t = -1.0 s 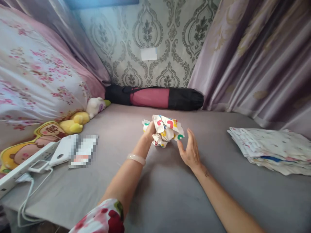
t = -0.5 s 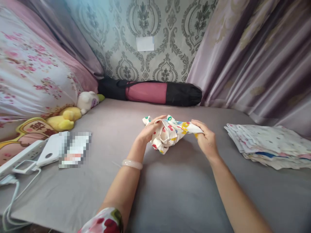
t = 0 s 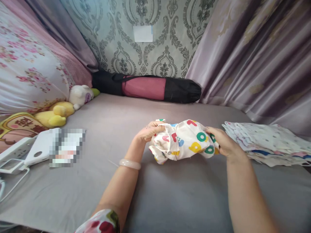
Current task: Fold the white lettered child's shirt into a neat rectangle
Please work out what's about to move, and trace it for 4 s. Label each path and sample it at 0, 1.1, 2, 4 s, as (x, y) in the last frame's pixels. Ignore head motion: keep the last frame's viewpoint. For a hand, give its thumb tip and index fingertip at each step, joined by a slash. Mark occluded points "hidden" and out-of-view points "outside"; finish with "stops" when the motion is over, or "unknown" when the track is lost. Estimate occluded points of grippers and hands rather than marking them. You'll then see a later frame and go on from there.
white child's shirt with colorful letters: (182, 140) (189, 139) (196, 143) (170, 101)
right hand: (205, 131)/(203, 135) (204, 122)/(202, 124) (210, 128)/(206, 128) (228, 51)/(225, 64)

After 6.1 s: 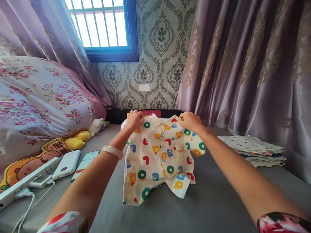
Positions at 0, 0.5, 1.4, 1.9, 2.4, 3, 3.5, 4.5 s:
white child's shirt with colorful letters: (160, 155) (162, 158) (161, 166) (160, 165) (160, 164) (160, 164) (160, 164) (161, 152)
left hand: (142, 117)/(143, 119) (147, 133)/(148, 132) (153, 136)/(153, 136) (149, 134)/(146, 138) (140, 135)/(139, 136) (136, 137)/(135, 138) (135, 137)/(134, 139) (153, 158)/(152, 162)
right hand: (180, 119)/(179, 121) (176, 135)/(174, 136) (169, 136)/(169, 137) (175, 133)/(177, 140) (179, 140)/(180, 140) (178, 139)/(179, 138) (188, 140)/(191, 140) (179, 155)/(182, 160)

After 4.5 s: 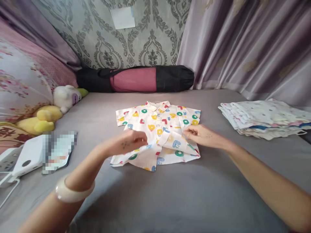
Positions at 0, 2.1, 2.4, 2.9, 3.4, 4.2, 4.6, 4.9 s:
white child's shirt with colorful letters: (158, 133) (158, 142) (158, 143) (158, 147) (159, 139) stops
left hand: (146, 142)/(145, 146) (123, 167)/(117, 171) (152, 182)/(149, 167) (149, 163)/(151, 162) (162, 160)/(161, 144) (140, 131)/(137, 134) (149, 116)/(147, 113) (144, 113)/(144, 110)
right hand: (182, 133)/(185, 138) (197, 159)/(200, 161) (179, 154)/(182, 143) (176, 200)/(162, 186) (165, 162)/(163, 147) (173, 132)/(172, 129) (167, 116)/(171, 112) (167, 112)/(168, 108)

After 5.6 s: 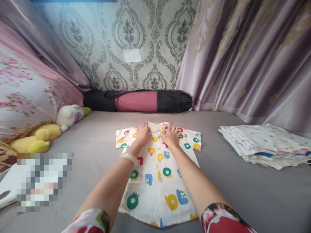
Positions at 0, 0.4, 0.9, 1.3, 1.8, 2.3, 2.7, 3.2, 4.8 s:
left hand: (149, 129)/(149, 125) (155, 130)/(150, 125) (152, 129)/(150, 124) (151, 131)/(148, 126) (143, 129)/(138, 127) (142, 147)/(140, 138) (136, 169)/(139, 155) (157, 158)/(158, 154) unknown
right hand: (165, 130)/(168, 129) (162, 129)/(167, 124) (159, 129)/(163, 124) (154, 132)/(156, 127) (166, 129)/(172, 126) (171, 145)/(173, 137) (179, 167)/(177, 154) (190, 180)/(183, 168) (202, 175)/(204, 182)

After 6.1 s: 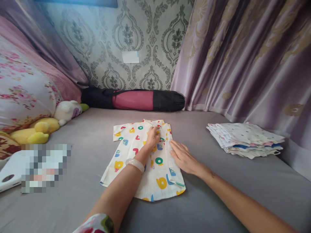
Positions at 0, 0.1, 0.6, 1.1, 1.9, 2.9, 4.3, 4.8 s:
left hand: (158, 134)/(160, 128) (158, 135)/(160, 129) (157, 134)/(158, 131) (152, 131)/(154, 126) (158, 131)/(160, 128) (143, 125)/(145, 126) (137, 126)/(140, 127) (138, 126)/(141, 127)
right hand: (171, 152)/(167, 144) (167, 146)/(166, 138) (164, 129)/(166, 125) (164, 129)/(166, 124) (173, 125)/(168, 124) (157, 127)/(162, 123) (155, 131)/(157, 126) (157, 126)/(161, 123)

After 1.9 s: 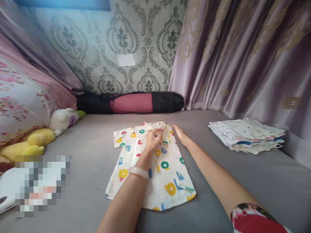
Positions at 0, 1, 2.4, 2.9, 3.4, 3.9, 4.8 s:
left hand: (161, 134)/(162, 130) (144, 129)/(146, 129) (139, 130)/(142, 131) (139, 131)/(142, 131) (139, 131)/(142, 131) (140, 132)/(143, 133) (140, 164)/(137, 154)
right hand: (174, 126)/(170, 125) (159, 130)/(163, 125) (156, 134)/(158, 128) (158, 129)/(162, 125) (159, 134)/(162, 128) (163, 148)/(165, 139) (165, 170)/(165, 158)

